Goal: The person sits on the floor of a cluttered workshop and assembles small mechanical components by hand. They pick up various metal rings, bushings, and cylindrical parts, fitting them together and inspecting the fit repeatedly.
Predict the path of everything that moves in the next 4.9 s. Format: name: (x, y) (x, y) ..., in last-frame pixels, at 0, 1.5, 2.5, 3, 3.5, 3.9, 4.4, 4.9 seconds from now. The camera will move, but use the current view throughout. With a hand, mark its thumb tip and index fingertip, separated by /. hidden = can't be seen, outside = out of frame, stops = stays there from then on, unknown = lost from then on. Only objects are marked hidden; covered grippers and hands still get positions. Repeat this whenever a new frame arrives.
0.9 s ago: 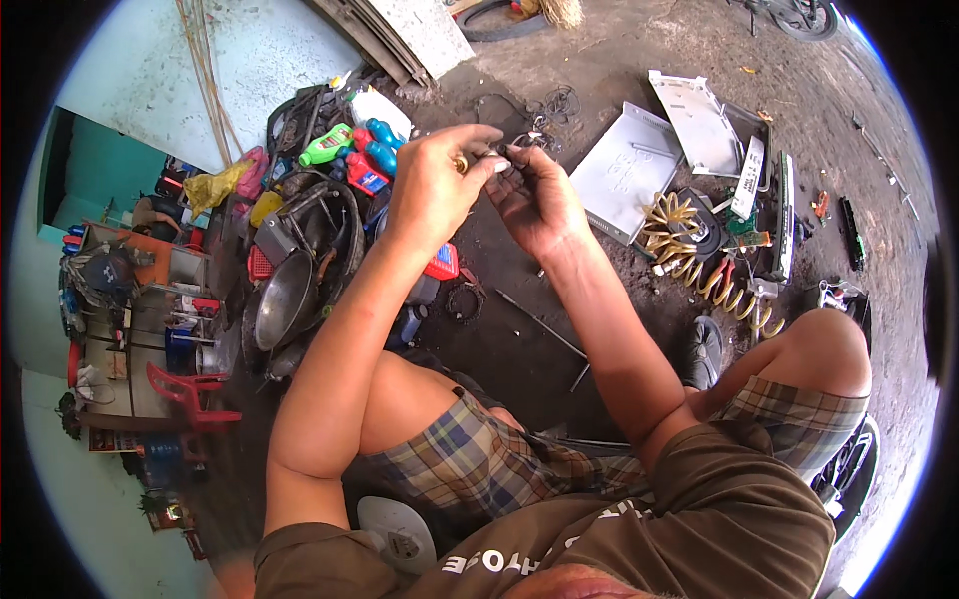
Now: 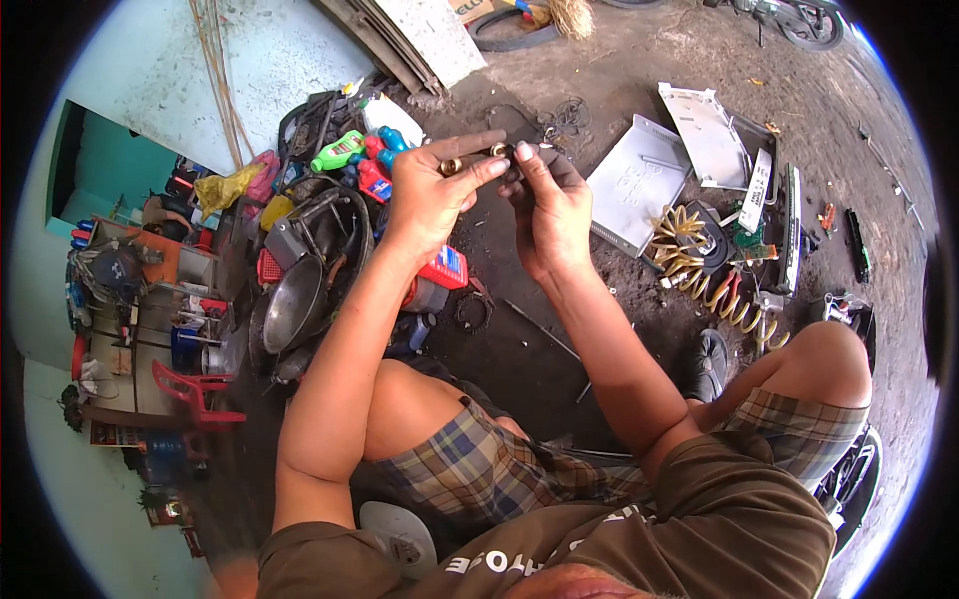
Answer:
left hand: (500, 165)/(497, 143) (498, 163)/(496, 137) (498, 161)/(498, 135) (503, 174)/(499, 142) (499, 165)/(494, 132) (507, 172)/(506, 136) (508, 169)/(516, 135) (503, 164)/(521, 130)

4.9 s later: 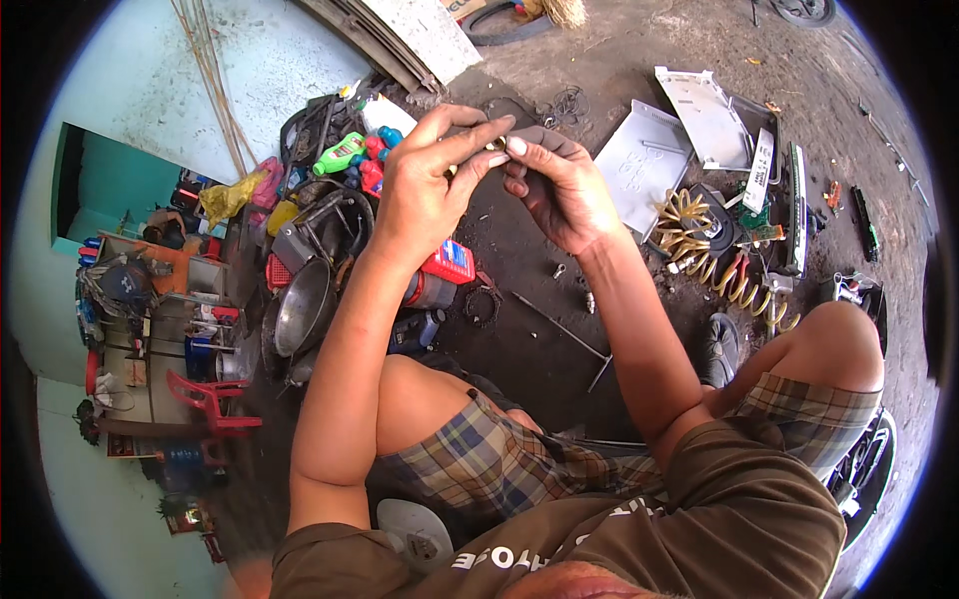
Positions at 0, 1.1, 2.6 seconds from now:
small metal ring bushing: (496, 144) (493, 141) (471, 141)
left hand: (495, 156)/(510, 120) (491, 155)/(490, 119) (471, 146)/(480, 141)
right hand: (518, 142)/(511, 145) (516, 137)/(507, 146) (538, 155)/(531, 172)

